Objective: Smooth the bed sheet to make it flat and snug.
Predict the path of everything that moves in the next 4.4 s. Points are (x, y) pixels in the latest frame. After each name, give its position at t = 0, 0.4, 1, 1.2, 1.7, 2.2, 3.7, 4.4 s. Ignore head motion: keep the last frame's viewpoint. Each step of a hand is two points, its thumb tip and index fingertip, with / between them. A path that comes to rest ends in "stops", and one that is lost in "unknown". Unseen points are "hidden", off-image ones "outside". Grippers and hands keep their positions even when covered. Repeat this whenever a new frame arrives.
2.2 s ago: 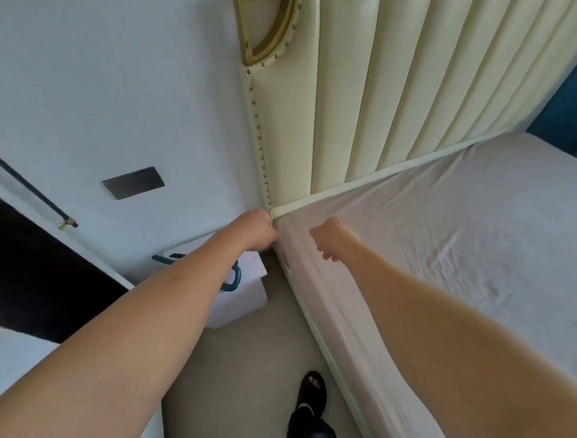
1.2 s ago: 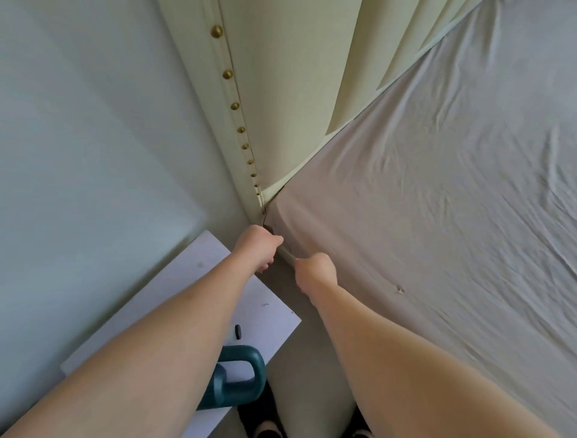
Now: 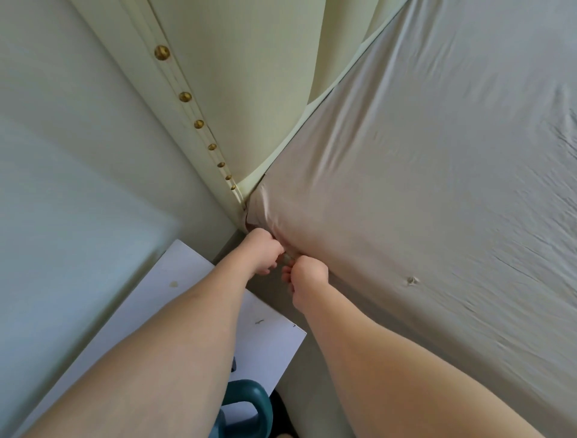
grey-mauve bed sheet: hidden (435, 177) (423, 184) (430, 181) outside stops

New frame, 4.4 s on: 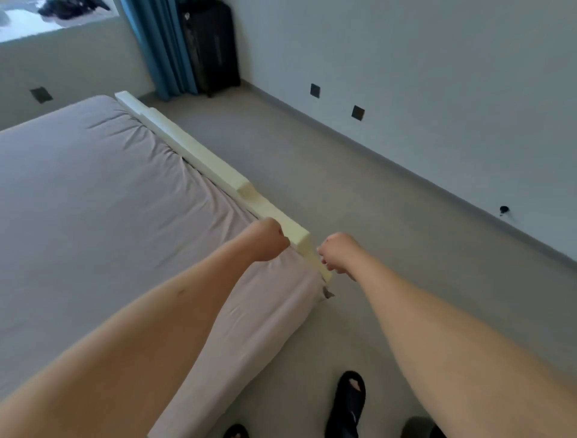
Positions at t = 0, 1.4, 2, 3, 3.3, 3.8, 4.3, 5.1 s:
grey-mauve bed sheet: (117, 235) (220, 249) (221, 242) (54, 162) stops
left hand: (282, 241)/(275, 249) (325, 280)/(317, 282) (322, 278)/(322, 282) (272, 53)/(274, 62) (270, 13)/(268, 21) outside outside outside
right hand: (322, 253)/(323, 261) (334, 285)/(330, 288) (330, 278)/(327, 281) (289, 50)/(288, 53) (283, 2)/(279, 6) outside outside outside

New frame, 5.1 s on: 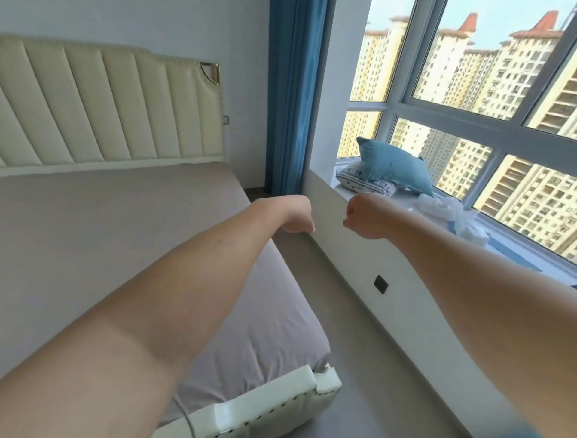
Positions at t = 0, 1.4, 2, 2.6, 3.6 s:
grey-mauve bed sheet: (126, 239) (224, 320) (224, 334) (228, 331) (240, 324)
left hand: (312, 227)/(302, 228) (321, 359)/(319, 360) (315, 368)/(312, 360) (316, 366)/(307, 359) (326, 339)/(324, 333)
right hand: (349, 218)/(357, 224) (335, 363)/(342, 362) (325, 373)/(326, 378) (333, 369)/(333, 371) (326, 343)/(329, 344)

